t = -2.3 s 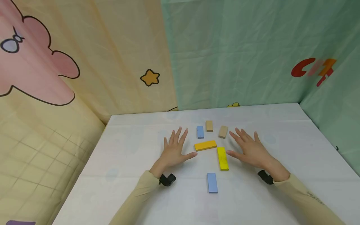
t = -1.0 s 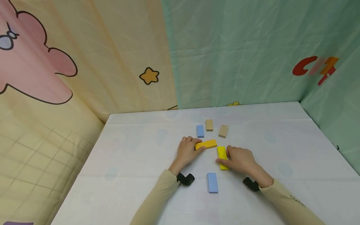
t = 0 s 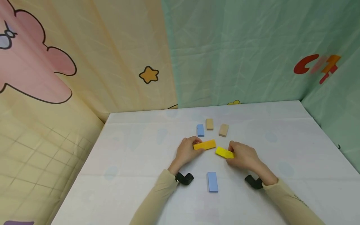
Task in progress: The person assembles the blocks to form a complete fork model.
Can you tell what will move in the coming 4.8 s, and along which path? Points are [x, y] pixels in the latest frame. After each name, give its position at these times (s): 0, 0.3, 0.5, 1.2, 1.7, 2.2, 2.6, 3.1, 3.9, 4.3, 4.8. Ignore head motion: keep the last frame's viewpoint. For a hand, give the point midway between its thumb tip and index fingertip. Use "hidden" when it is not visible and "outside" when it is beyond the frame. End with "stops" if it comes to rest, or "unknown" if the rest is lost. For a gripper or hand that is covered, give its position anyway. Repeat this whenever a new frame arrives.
long orange block: [205, 145] [203, 145] [203, 145] [206, 147] [211, 150] [212, 152] stops
long yellow block: [225, 153] [225, 153] [225, 154] [228, 146] [228, 146] [228, 146] [228, 145] [227, 146] [217, 139] [212, 138] [210, 139]
left hand: [202, 147] [201, 147] [201, 147] [204, 150] [210, 153] [209, 150] [210, 153] [212, 159] [214, 162] stops
right hand: [228, 158] [228, 158] [227, 157] [230, 149] [230, 148] [230, 148] [230, 148] [229, 147] [219, 140] [213, 138] [212, 138]

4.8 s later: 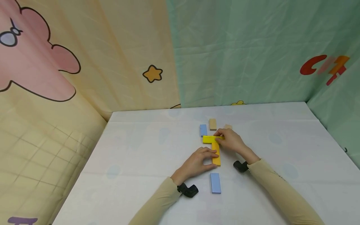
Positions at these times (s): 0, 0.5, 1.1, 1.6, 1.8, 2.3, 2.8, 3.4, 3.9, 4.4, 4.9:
right hand: [215, 139] [220, 141] [221, 141] [221, 141] [221, 141] [222, 141] [222, 141] [221, 141] [221, 141] [220, 141] [224, 135]

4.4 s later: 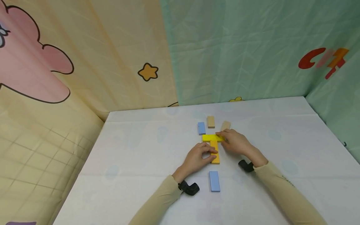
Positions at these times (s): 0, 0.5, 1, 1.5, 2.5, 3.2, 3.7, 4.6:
long light blue block: [214, 181] [214, 181] [214, 181] [214, 181] [214, 181] [217, 175] [218, 175] [216, 172]
right hand: [219, 139] [223, 132] [226, 129] [225, 143] [214, 187] [216, 182] [216, 182] [216, 179]

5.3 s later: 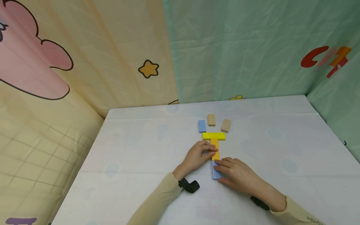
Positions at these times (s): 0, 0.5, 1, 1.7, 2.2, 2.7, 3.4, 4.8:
right hand: [216, 176] [216, 176] [218, 171] [219, 168] [219, 168] [218, 167] [226, 132] [223, 123]

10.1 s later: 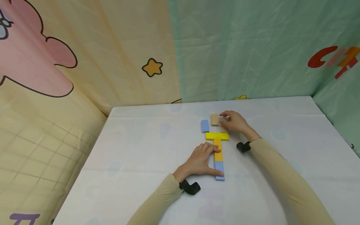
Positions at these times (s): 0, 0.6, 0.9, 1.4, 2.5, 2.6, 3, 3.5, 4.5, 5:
small tan wooden block: [215, 119] [215, 121] [215, 122] [216, 123] [216, 126] stops
right hand: [220, 119] [213, 121] [214, 121] [215, 121] [215, 125] [216, 125] [216, 126] [216, 126] [217, 131] [217, 136]

